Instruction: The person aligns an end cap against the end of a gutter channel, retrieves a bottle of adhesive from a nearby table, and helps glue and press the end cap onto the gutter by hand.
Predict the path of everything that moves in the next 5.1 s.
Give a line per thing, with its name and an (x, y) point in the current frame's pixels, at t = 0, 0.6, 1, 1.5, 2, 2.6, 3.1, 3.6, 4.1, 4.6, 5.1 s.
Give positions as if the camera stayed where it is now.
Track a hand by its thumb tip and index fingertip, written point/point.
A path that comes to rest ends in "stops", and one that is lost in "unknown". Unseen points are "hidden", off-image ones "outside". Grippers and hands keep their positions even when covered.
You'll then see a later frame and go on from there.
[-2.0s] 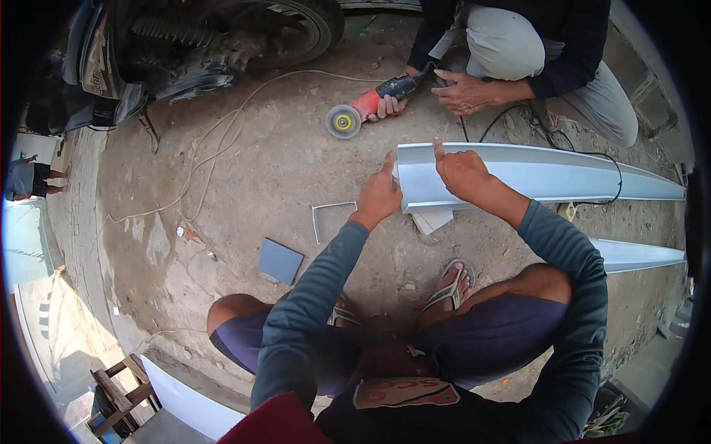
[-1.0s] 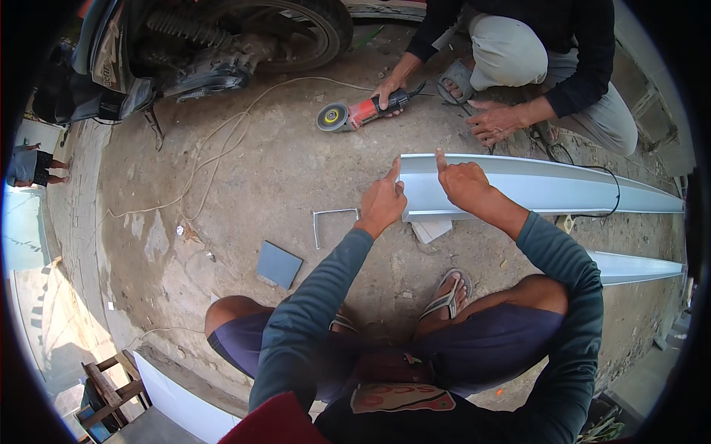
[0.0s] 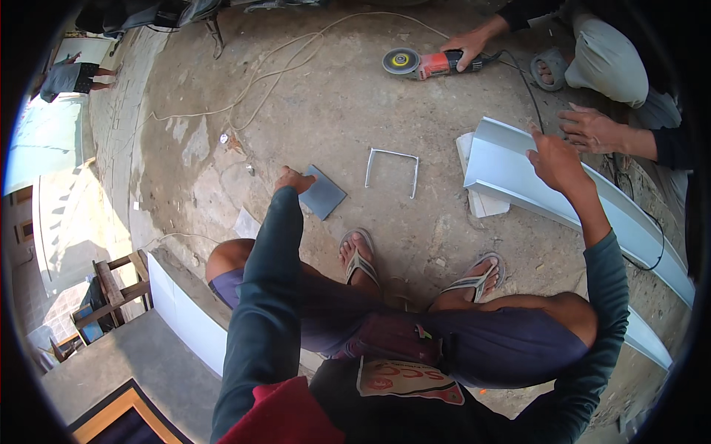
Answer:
long light-gray gutter channel: (561, 198) (556, 195) (599, 207) (593, 205) (591, 204) (595, 221) (593, 219) (596, 214) stops
dark gray gutter end cap: (321, 193) (332, 140) (443, 134) (425, 137) (428, 140) (420, 137) (419, 137) (441, 141) (467, 142) (471, 151) (472, 151)
left hand: (316, 176)/(284, 169) (328, 139)/(314, 139) (431, 135)/(427, 113) (425, 140)/(418, 127) (427, 144)/(420, 128) (416, 138)/(410, 125) (414, 135)/(408, 123) (437, 143)/(430, 127) (464, 149)/(455, 131) (468, 152)/(456, 136) (470, 155)/(461, 140)
right hand: (533, 155)/(535, 130) (528, 158)/(530, 129) (530, 170)/(533, 139) (489, 161)/(476, 125) (486, 162)/(483, 133) (481, 117)/(486, 126) (483, 121)/(489, 127) (481, 121)/(489, 127) (503, 136)/(504, 129) (513, 141)/(513, 129) (514, 140)/(517, 137)

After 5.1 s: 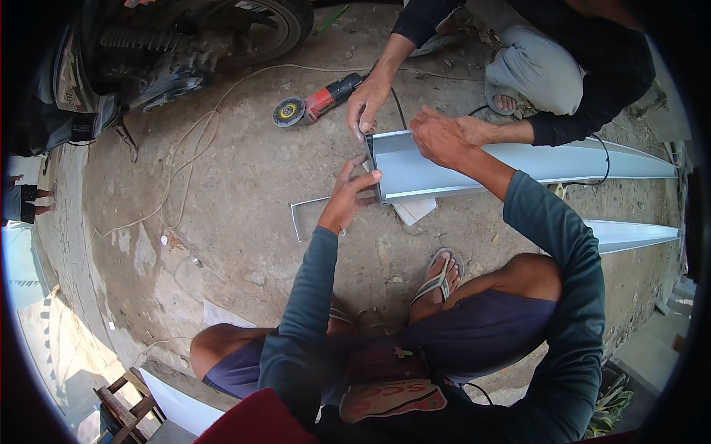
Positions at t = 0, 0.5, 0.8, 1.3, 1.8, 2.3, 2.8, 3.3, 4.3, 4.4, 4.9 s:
long light-gray gutter channel: (522, 161) (520, 162) (525, 168) (519, 163) (504, 153) (506, 156) (519, 153) (515, 157) (521, 161) (527, 157) (518, 163)
dark gray gutter end cap: (373, 169) (374, 171) (376, 173) (366, 176) (323, 172) (326, 161) (371, 162) (372, 168) (371, 170) (374, 171) (373, 181)
left hand: (377, 171)/(368, 160) (377, 173)/(366, 155) (376, 175)/(365, 155) (360, 177)/(356, 156) (318, 175)/(315, 159) (325, 163)/(318, 151) (372, 166)/(362, 150) (371, 171)/(361, 147) (374, 171)/(361, 147) (377, 173)/(363, 149) (376, 184)/(359, 154)
right hand: (417, 136)/(419, 132) (421, 136)/(422, 132) (429, 144)/(422, 134) (393, 165)/(393, 158) (388, 176)/(396, 174) (425, 213)/(418, 183) (447, 197)/(445, 193) (451, 201)/(446, 196) (413, 154)/(417, 134) (415, 128)/(420, 114) (430, 142)/(430, 139)

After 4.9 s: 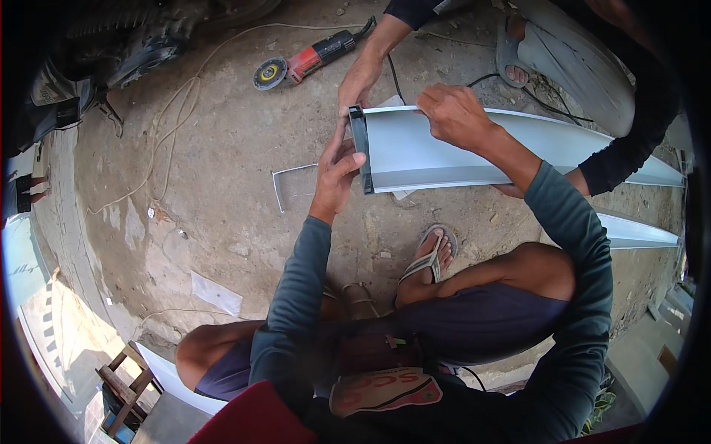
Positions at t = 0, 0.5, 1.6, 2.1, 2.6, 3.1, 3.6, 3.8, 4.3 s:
long light-gray gutter channel: (528, 144) (519, 148) (510, 139) (510, 140) (511, 138) (509, 136) (501, 143) (499, 145) (498, 138)
dark gray gutter end cap: (360, 150) (363, 151) (362, 148) (366, 150) (369, 154) (373, 156) (372, 149) (373, 150) (381, 149)
left hand: (362, 155)/(347, 119) (366, 154)/(352, 118) (365, 157)/(350, 117) (378, 158)/(357, 122) (383, 166)/(362, 119) (387, 164)/(367, 116) (379, 153)/(368, 139) (379, 152)/(366, 138) (385, 151)/(373, 135)
right hand: (427, 110)/(428, 107) (430, 116)/(424, 111) (385, 113)/(396, 106) (388, 110)/(398, 106) (387, 120)/(393, 111) (396, 121)/(394, 109) (407, 195)/(404, 182) (406, 191)/(409, 188) (416, 187)/(419, 186)

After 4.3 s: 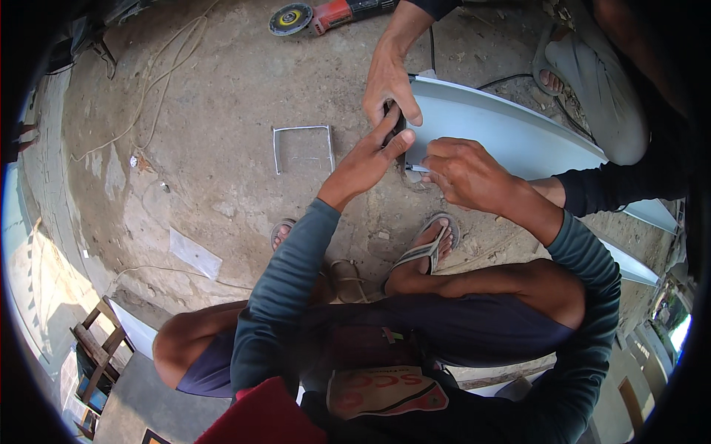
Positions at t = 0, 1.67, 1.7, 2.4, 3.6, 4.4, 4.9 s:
long light-gray gutter channel: (533, 144) (554, 158) (553, 155) (540, 152) (566, 172) (570, 171) (576, 169)
dark gray gutter end cap: (404, 124) (406, 122) (406, 121) (405, 119) (414, 118) (416, 128) (428, 119)
left hand: (413, 129)/(396, 107) (428, 87)/(414, 68) (428, 85)/(417, 68) (420, 130)/(410, 65) (425, 46)/(427, 38) (448, 37)/(457, 66) (367, 18)/(406, 19)
right hand: (437, 175)/(441, 174) (432, 88)/(439, 83) (431, 87)/(439, 83) (435, 89)/(433, 78) (476, 100)/(478, 92) (496, 114)/(497, 109) (499, 102)/(498, 95)

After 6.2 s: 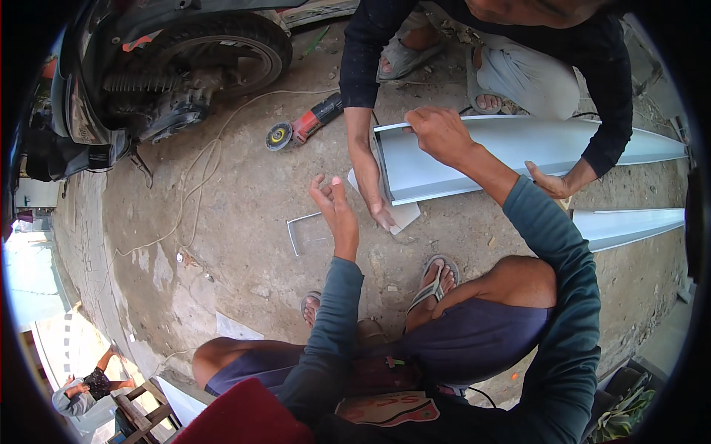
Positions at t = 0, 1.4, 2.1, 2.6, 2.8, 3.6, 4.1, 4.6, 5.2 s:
long light-gray gutter channel: (524, 151) (515, 160) (512, 160) (521, 159) (526, 159) (520, 160) (514, 161) (522, 164) (520, 164)
dark gray gutter end cap: (383, 165) (376, 190) (377, 190) (375, 188) (377, 188) (377, 188) (376, 189) (378, 190) (383, 187)
left hand: (334, 178)/(327, 175) (362, 177)/(365, 160) (368, 179)/(369, 163) (362, 175)/(368, 161) (365, 176)/(369, 163) (372, 182)/(369, 165) (362, 188)/(370, 183) (365, 188)/(372, 181) (302, 189)/(310, 198)
right hand: (411, 124)/(415, 122) (375, 155)/(387, 161) (375, 158)/(386, 163) (381, 161)/(393, 169) (378, 159)/(391, 169) (377, 155)/(390, 159) (374, 154)/(388, 159) (383, 163)/(401, 172) (418, 155)/(419, 150)

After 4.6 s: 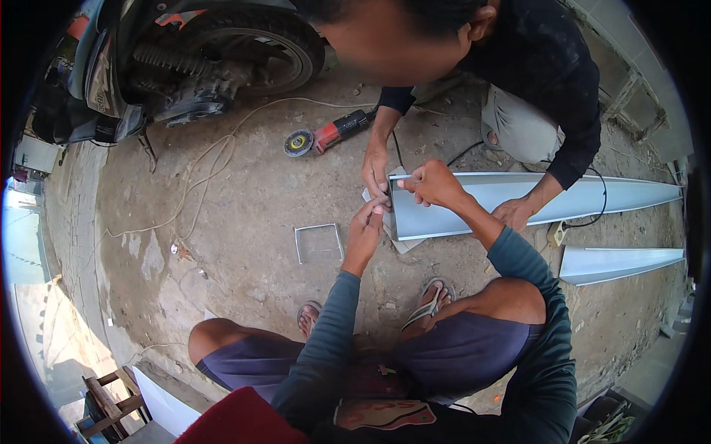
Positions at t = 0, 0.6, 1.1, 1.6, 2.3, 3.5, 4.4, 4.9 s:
left hand: (380, 205)/(387, 200) (319, 197)/(324, 207) (350, 206)/(355, 206) (402, 244)/(388, 214) (362, 208)/(332, 194) (388, 256)/(368, 226) (393, 200)/(372, 180) (397, 206)/(379, 164)
right hand: (401, 184)/(417, 194) (431, 181)/(433, 176) (430, 184)/(434, 183) (428, 181)/(431, 179) (426, 175)/(426, 167) (409, 195)/(397, 170) (432, 183)/(432, 179) (439, 188)/(437, 184)

